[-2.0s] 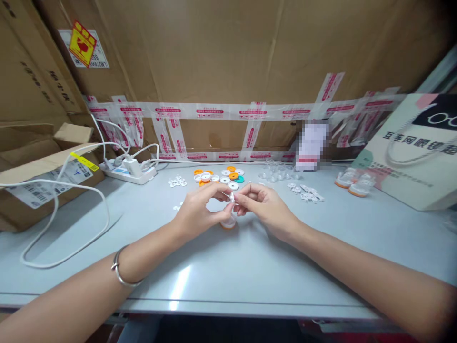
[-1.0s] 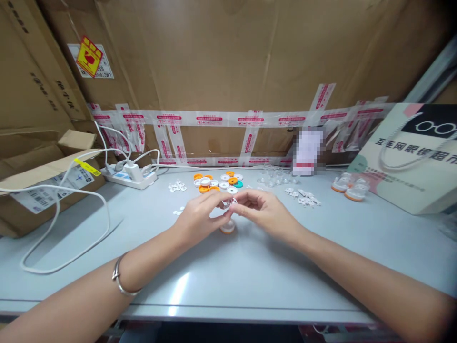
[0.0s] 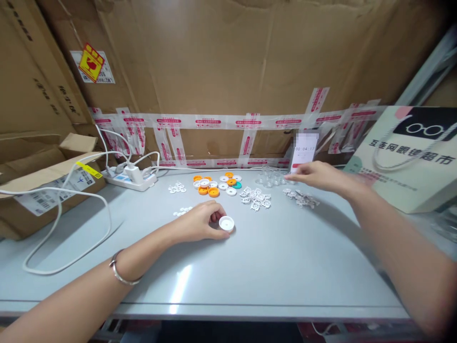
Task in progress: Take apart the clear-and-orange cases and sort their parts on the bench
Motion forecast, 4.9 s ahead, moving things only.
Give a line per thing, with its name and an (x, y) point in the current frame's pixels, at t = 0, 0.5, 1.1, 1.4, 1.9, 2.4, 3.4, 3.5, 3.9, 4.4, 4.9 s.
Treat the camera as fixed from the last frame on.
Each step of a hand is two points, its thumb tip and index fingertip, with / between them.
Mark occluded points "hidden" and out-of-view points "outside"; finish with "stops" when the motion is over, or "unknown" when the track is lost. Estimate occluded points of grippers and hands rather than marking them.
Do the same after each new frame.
white round cup insert: (226, 223) (230, 224) (232, 194) (220, 173) (213, 175) (212, 179) stops
small white gear: hidden hidden (227, 227) (226, 226) (225, 226) (227, 225) (215, 216) (213, 215) (209, 212) (186, 203) hidden
left hand: (230, 235)/(226, 222) (230, 237)/(226, 225) (227, 236)/(230, 227) (227, 237)/(230, 226) (228, 236)/(230, 225) (228, 235)/(231, 225) (226, 225)/(226, 230) (224, 227)/(224, 231) (212, 211)/(215, 213) (182, 204)/(182, 208) (213, 217)/(215, 214)

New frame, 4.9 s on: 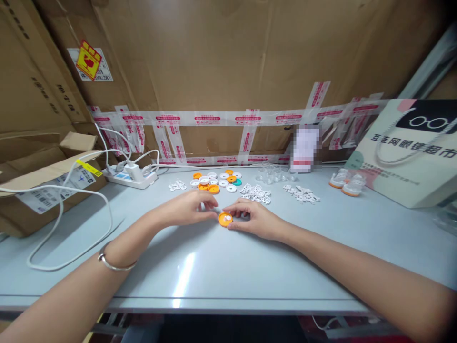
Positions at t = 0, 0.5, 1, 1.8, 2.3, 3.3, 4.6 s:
small white gear: (228, 218) (227, 218) (232, 223) (231, 224) (231, 224) (228, 200) (182, 189)
left hand: (212, 213)/(214, 210) (227, 225)/(224, 218) (230, 230)/(228, 223) (229, 230)/(227, 223) (227, 232)/(227, 224) (228, 207)/(228, 201) (173, 199)/(175, 202)
right hand: (228, 227)/(222, 215) (229, 219)/(226, 221) (233, 223)/(232, 223) (234, 224)/(233, 224) (234, 229)/(235, 227) (233, 198)/(231, 199) (237, 196)/(236, 193)

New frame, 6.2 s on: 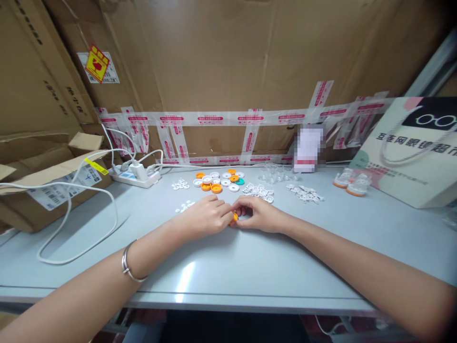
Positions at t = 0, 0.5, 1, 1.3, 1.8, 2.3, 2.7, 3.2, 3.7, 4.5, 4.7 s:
orange round case base: (234, 218) (235, 217) (232, 219) (231, 205) (246, 165) (233, 176) (246, 170) (240, 175) stops
left hand: (229, 217)/(223, 219) (230, 216)/(224, 221) (230, 213)/(223, 215) (200, 184)/(201, 185) (160, 189)/(161, 191) (156, 194)/(159, 195) (159, 196)/(162, 198) (159, 194)/(161, 196) (197, 191)/(191, 195) (228, 219)/(231, 223) (227, 218)/(230, 223)
right hand: (233, 225)/(232, 217) (234, 224)/(233, 217) (232, 225)/(232, 217) (232, 212)/(231, 202) (244, 171)/(246, 166) (230, 180)/(235, 175) (244, 174)/(246, 170) (239, 180)/(242, 174) (248, 180)/(243, 180) unknown

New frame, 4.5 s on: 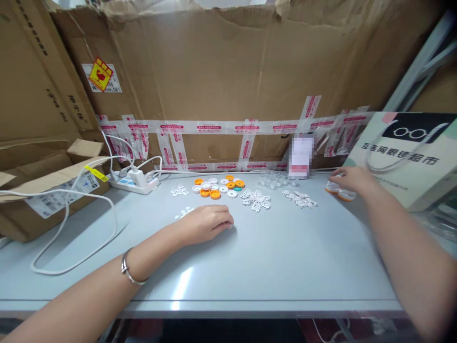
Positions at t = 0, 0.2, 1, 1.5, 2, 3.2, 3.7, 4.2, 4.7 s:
white gear with shaft: (231, 225) (230, 225) (170, 179) (174, 188) hidden hidden hidden hidden hidden
orange case base with white cup: (332, 189) (333, 188) (249, 232) (240, 233) (239, 230) (230, 214) (230, 212) (229, 211) (228, 215)
clear plastic case cover: (336, 181) (336, 181) (250, 218) (240, 220) (239, 219) (230, 206) (230, 205) (230, 201) (252, 165)
left hand: (229, 224)/(231, 229) (227, 224)/(230, 229) (172, 181)/(172, 182) (177, 186)/(178, 187) (206, 201)/(213, 196) (232, 220)/(226, 216) (231, 221)/(221, 216) stops

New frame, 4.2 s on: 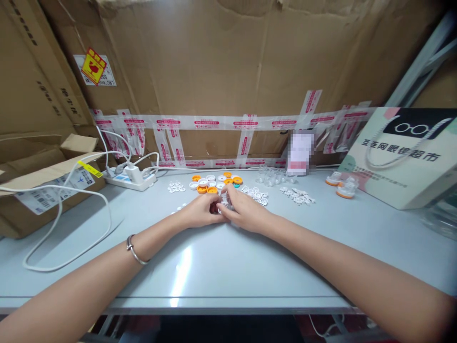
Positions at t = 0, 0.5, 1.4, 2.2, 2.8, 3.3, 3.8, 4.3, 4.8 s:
orange case base with white cup: (224, 207) (223, 211) (225, 211) (227, 214) (225, 216) (225, 219) (227, 224) stops
clear plastic case cover: (225, 197) (250, 161) hidden hidden hidden hidden hidden hidden hidden
white lens holder stem: hidden (224, 206) (225, 207) (226, 206) (225, 207) (220, 198) (227, 205) (232, 198) (231, 206)
left hand: (229, 219)/(218, 213) (229, 220)/(218, 213) (231, 224)/(219, 214) (226, 212)/(227, 207) (228, 213)/(228, 211) (227, 205)/(222, 201) (232, 210)/(226, 201) (232, 201)/(236, 198) (228, 211)/(233, 207)
right hand: (221, 204)/(221, 196) (249, 166)/(248, 160) (238, 196)/(234, 191) (225, 219)/(226, 212) (223, 221)/(227, 217) (221, 226)/(226, 215) (234, 205)/(229, 200) (239, 195)/(235, 196) (232, 205)/(228, 203)

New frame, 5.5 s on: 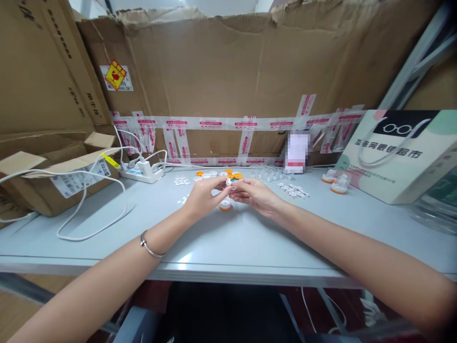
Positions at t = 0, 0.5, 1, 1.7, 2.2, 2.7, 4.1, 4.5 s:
white lens holder stem: (228, 182) (220, 176) (227, 183) (228, 188) (227, 186) (228, 185) (227, 182) (231, 188)
white lens basket flap: (232, 186) (253, 177) (250, 185) hidden hidden hidden hidden hidden
white lens basket flap: hidden hidden hidden (230, 188) (230, 186) (231, 185) (262, 192) hidden
left hand: (230, 188)/(233, 183) (223, 181)/(224, 181) (227, 184)/(230, 187) (231, 191)/(229, 185) (228, 187)/(232, 185) (227, 186)/(232, 184) (225, 183)/(226, 184) (233, 191)/(228, 188)
right hand: (231, 186)/(232, 188) (250, 176)/(252, 177) (250, 185)/(251, 186) (231, 184)/(228, 185) (232, 183)/(232, 187) (234, 182)/(235, 186) (260, 187)/(260, 186) (233, 190)/(229, 187)

